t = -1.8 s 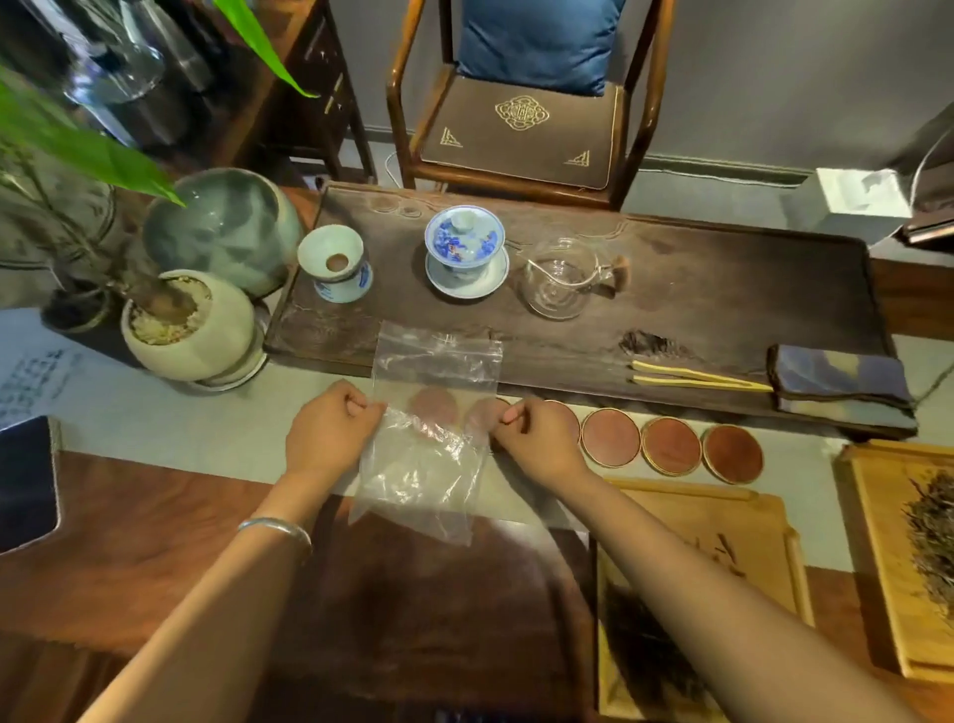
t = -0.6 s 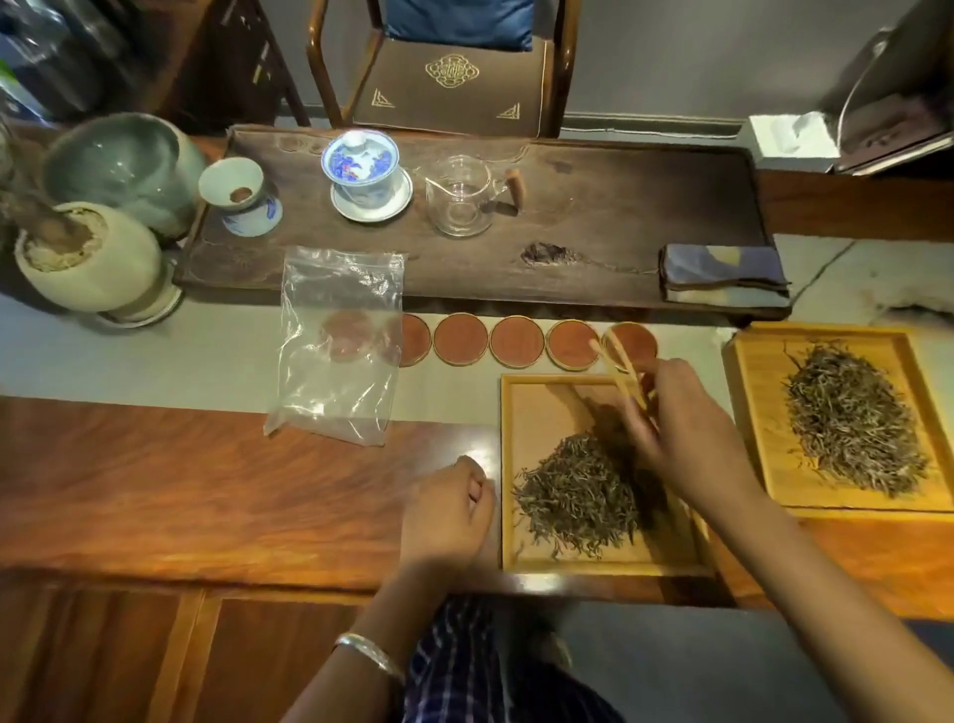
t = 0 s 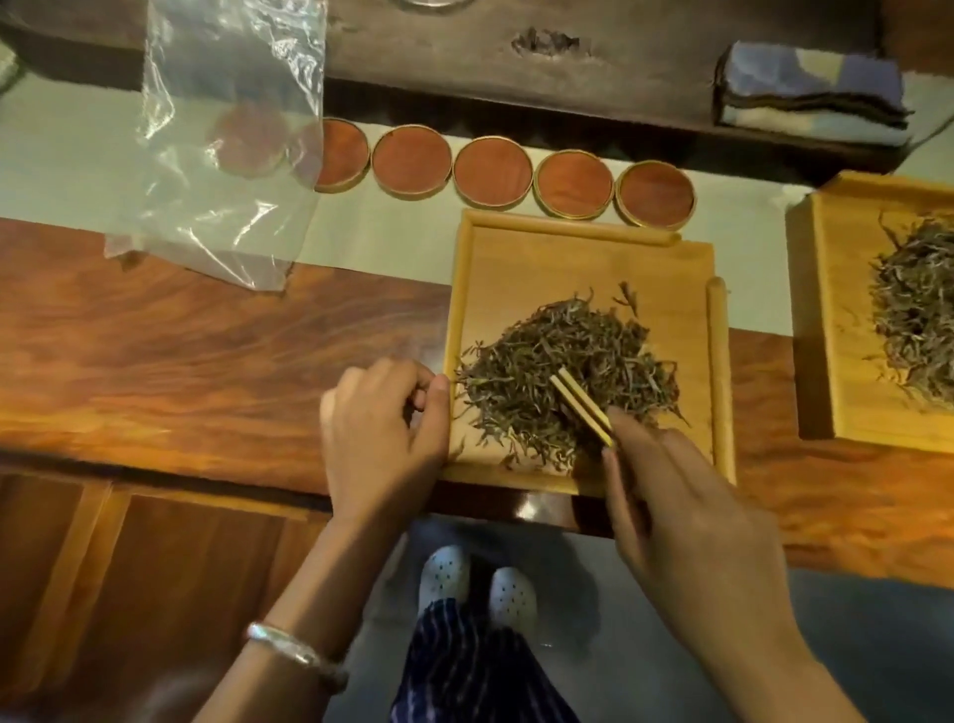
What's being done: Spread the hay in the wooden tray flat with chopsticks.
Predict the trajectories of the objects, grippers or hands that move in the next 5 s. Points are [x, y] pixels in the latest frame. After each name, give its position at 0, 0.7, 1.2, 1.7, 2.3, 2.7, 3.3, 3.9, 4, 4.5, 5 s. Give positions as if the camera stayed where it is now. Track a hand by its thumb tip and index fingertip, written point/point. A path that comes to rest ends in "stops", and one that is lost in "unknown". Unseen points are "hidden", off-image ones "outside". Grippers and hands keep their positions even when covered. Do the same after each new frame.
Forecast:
bamboo chopstick tongs: [595, 419] [530, 445] [519, 458] [509, 372] [515, 392] [497, 408] [549, 349] [522, 292] [509, 286] [480, 287] [494, 273]
dried hay-like tea leaves: [566, 379] [566, 369] [561, 372] [561, 366] [561, 359] [562, 362] [561, 361] [556, 353] stops
right hand: [614, 462]/[608, 419] [551, 480]/[562, 438] [541, 492]/[551, 447] [534, 401]/[546, 377] [535, 428]/[548, 397] [522, 442]/[533, 407] [566, 365]/[582, 362] [546, 304]/[564, 309] [528, 299]/[547, 299] [503, 292]/[520, 294] [514, 273]/[527, 278]

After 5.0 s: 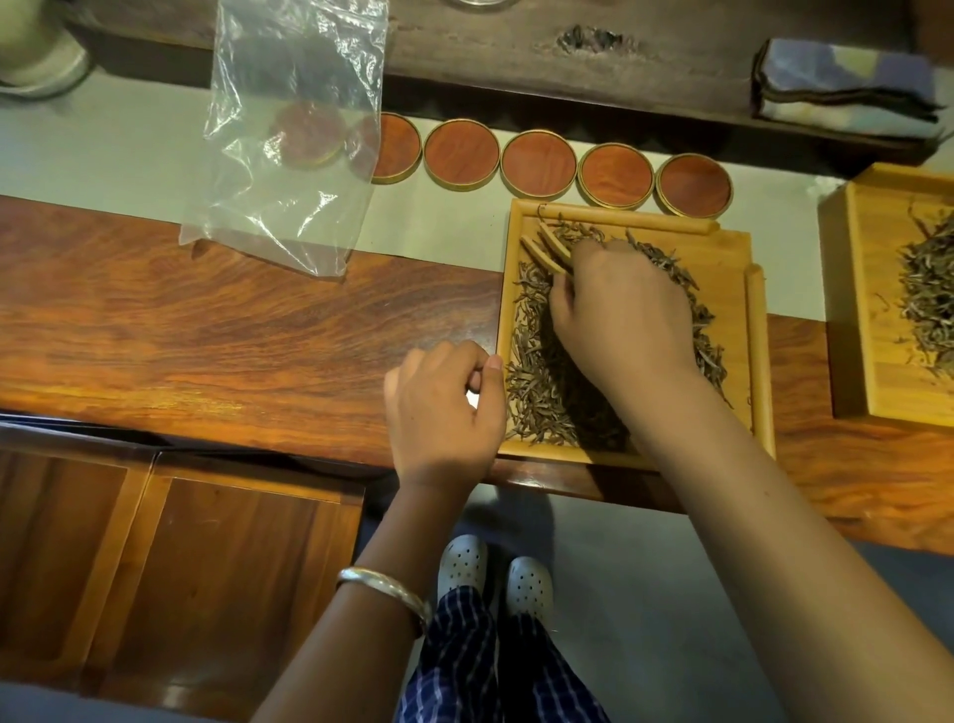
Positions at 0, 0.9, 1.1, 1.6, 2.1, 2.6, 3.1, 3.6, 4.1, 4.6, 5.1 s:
bamboo chopstick tongs: [556, 258] [600, 319] [596, 281] [579, 314] [595, 433] [721, 426] [686, 391] [677, 456] [761, 431] [748, 470] [776, 455]
dried hay-like tea leaves: [604, 334] [604, 334] [603, 332] [608, 331] [613, 331] [615, 338] [616, 340] [622, 346] stops
right hand: [570, 260]/[580, 265] [608, 326]/[625, 313] [601, 291]/[623, 274] [585, 325]/[602, 311] [596, 455]/[605, 439] [716, 451]/[736, 430] [687, 406]/[701, 390] [683, 478]/[692, 458] [757, 451]/[774, 431] [747, 489]/[762, 466] [772, 478]/[791, 467]

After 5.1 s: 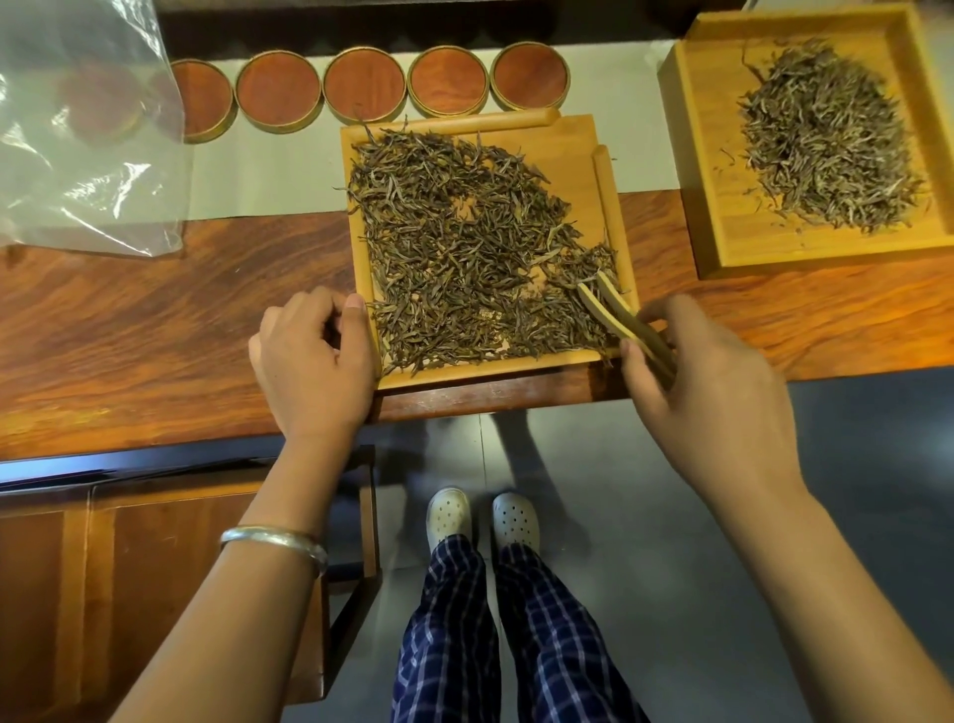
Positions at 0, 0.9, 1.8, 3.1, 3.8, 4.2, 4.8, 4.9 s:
bamboo chopstick tongs: [630, 323] [686, 393] [683, 354] [568, 228] [575, 187] [564, 196] [453, 178] [458, 188]
right hand: [629, 346]/[645, 331] [684, 420]/[694, 394] [681, 381]/[690, 356] [562, 247]/[577, 220] [570, 201]/[584, 173] [559, 208]/[578, 186] [453, 192]/[468, 167] [461, 203]/[475, 180]

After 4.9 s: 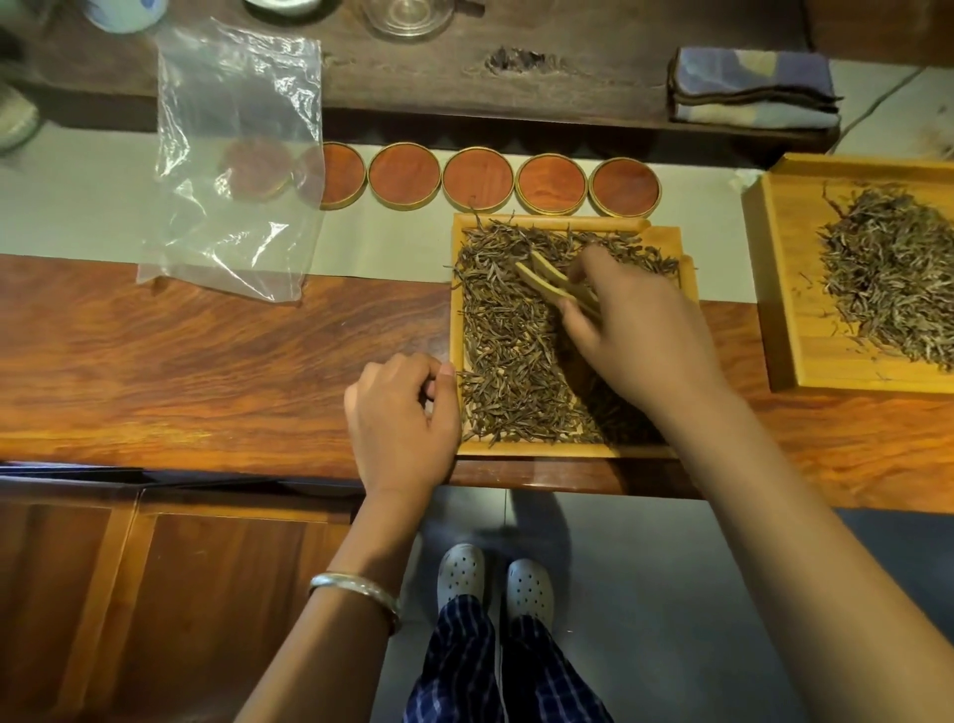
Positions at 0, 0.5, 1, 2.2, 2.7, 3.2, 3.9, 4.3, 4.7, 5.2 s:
bamboo chopstick tongs: [562, 285] [557, 266] [568, 345] [544, 357] [539, 337] [601, 285] [577, 326] [586, 328] [620, 334] [682, 348]
right hand: [563, 298]/[578, 279] [553, 278]/[569, 256] [562, 368]/[571, 341] [545, 366]/[556, 348] [543, 352]/[554, 336] [604, 296]/[621, 278] [579, 341]/[591, 325] [588, 342]/[604, 326] [618, 352]/[633, 338] [682, 363]/[698, 348]

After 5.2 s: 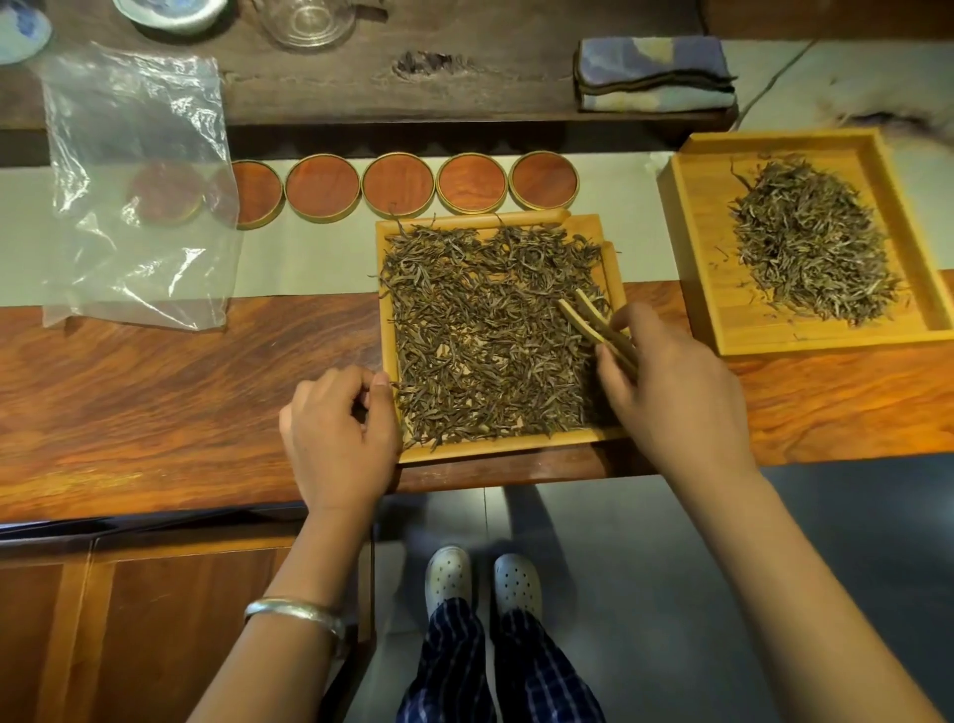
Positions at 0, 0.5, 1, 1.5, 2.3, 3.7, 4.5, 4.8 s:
bamboo chopstick tongs: [602, 331] [582, 323] [596, 314] [540, 332] [426, 299] [452, 308] [511, 318] [553, 295]
right hand: [603, 345]/[617, 329] [584, 336]/[599, 318] [597, 327]/[612, 309] [543, 347]/[558, 333] [438, 312]/[445, 295] [457, 318]/[467, 303] [517, 333]/[528, 308] [553, 307]/[570, 285]

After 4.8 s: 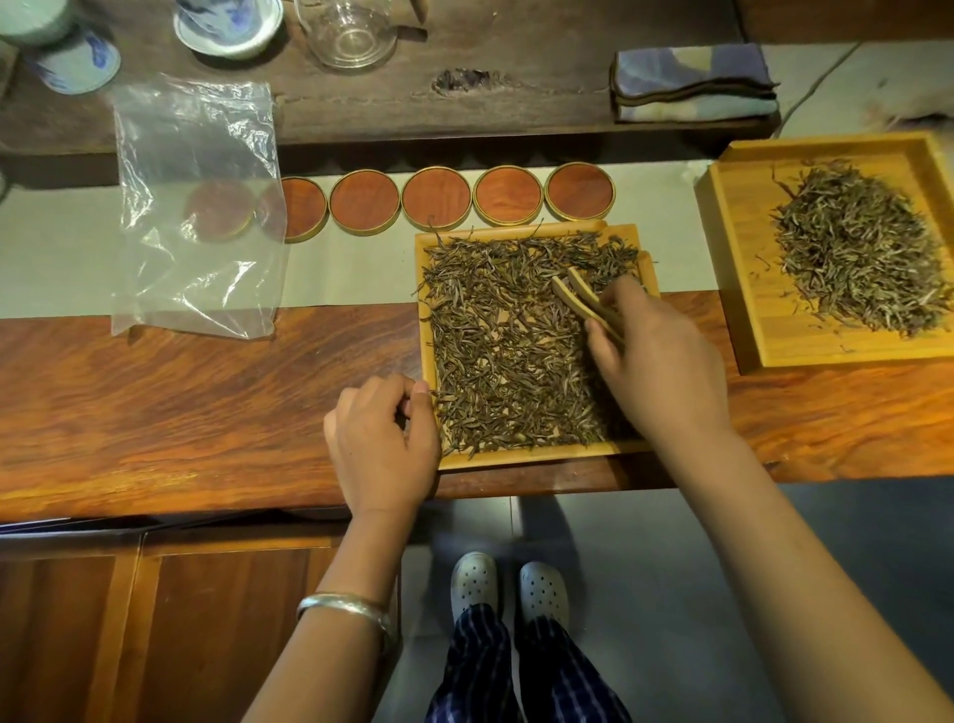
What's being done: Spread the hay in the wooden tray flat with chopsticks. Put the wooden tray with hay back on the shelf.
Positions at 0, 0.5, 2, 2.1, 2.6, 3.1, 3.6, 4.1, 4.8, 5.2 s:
bamboo chopstick tongs: [592, 306] [595, 349] [604, 241] [560, 175] [506, 98] [536, 74] stops
shallow square wooden tray: [544, 343] [544, 343] [544, 343] [544, 343] [544, 343] [544, 343] [542, 338] [530, 303] outside hidden
dried hay-like tea leaves: [540, 341] [540, 341] [544, 337] [544, 337] [544, 337] [544, 337] [541, 336] [530, 301] outside hidden
left hand: [415, 385]/[417, 418] [416, 383]/[419, 413] [414, 382]/[423, 390] [416, 378]/[425, 383] [421, 362]/[426, 360] [417, 358]/[424, 350] [416, 359]/[428, 340] [380, 336]/[396, 298] outside unknown
right hand: [591, 318]/[608, 296] [596, 366]/[609, 355] [599, 270]/[613, 246] [570, 200]/[575, 178] [511, 112]/[512, 95] [657, 131]/[656, 106] [669, 331]/[652, 340] [673, 299]/[666, 269] outside outside

